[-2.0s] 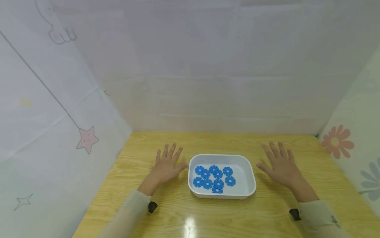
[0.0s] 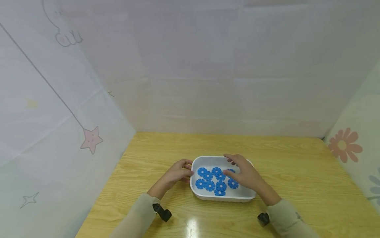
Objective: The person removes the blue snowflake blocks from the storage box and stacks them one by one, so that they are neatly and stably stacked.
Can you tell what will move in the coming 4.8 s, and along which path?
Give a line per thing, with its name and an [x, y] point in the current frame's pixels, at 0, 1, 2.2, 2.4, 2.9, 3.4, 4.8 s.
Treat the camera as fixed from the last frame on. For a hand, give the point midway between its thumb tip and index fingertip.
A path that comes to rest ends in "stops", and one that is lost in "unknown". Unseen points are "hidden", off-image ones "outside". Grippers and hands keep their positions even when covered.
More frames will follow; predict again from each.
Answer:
blue snowflake block: [201, 184] [201, 184] [201, 184] [201, 184] [200, 184] [200, 184] [208, 175]
right hand: [218, 164] [198, 173] [193, 185] [193, 185] [194, 185] [193, 185] [202, 176]

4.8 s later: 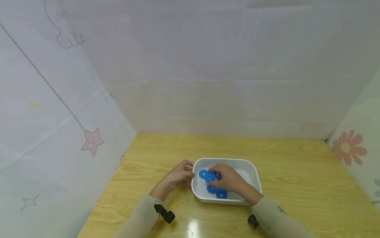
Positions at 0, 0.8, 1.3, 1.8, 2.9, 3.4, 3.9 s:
blue snowflake block: [210, 177] [238, 167] [257, 164] [267, 163] [274, 168] stops
right hand: [203, 178] [233, 169] [251, 164] [261, 164] [268, 168] stops

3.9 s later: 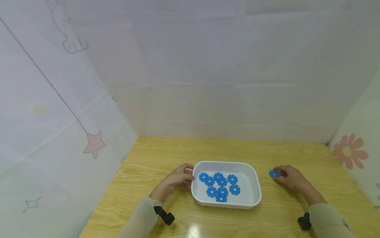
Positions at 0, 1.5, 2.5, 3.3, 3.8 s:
right hand: [269, 174] [223, 167] [206, 174] [198, 178] [198, 178]

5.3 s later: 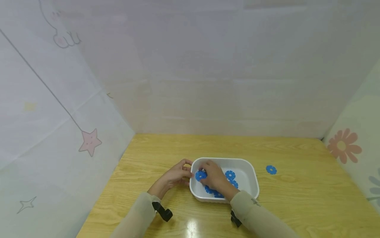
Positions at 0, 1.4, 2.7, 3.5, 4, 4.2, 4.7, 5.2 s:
blue snowflake block: [201, 176] [199, 175] [232, 164] [262, 163] [270, 163] [271, 164] [274, 167] [273, 168]
right hand: [194, 176] [193, 175] [226, 166] [257, 162] [264, 162] [265, 163] [268, 167] [267, 169]

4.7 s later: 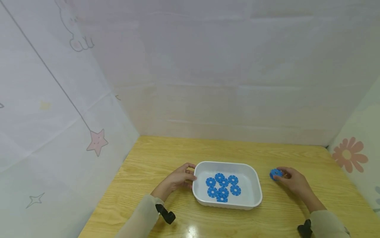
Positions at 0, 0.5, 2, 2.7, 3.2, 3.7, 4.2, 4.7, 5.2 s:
right hand: [271, 173] [270, 175] [269, 176] [270, 175] [259, 162] [237, 163] [221, 168] [211, 173] [206, 179]

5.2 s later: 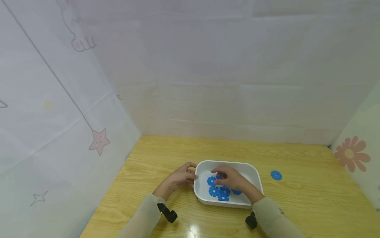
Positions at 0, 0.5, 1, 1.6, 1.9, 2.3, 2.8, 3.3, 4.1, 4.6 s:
blue snowflake block: [212, 181] [212, 181] [212, 181] [212, 180] [212, 180] [212, 180] [212, 180] [217, 172] [250, 166] [268, 167]
right hand: [208, 178] [207, 181] [207, 181] [206, 180] [206, 180] [206, 180] [206, 181] [211, 172] [245, 167] [263, 167]

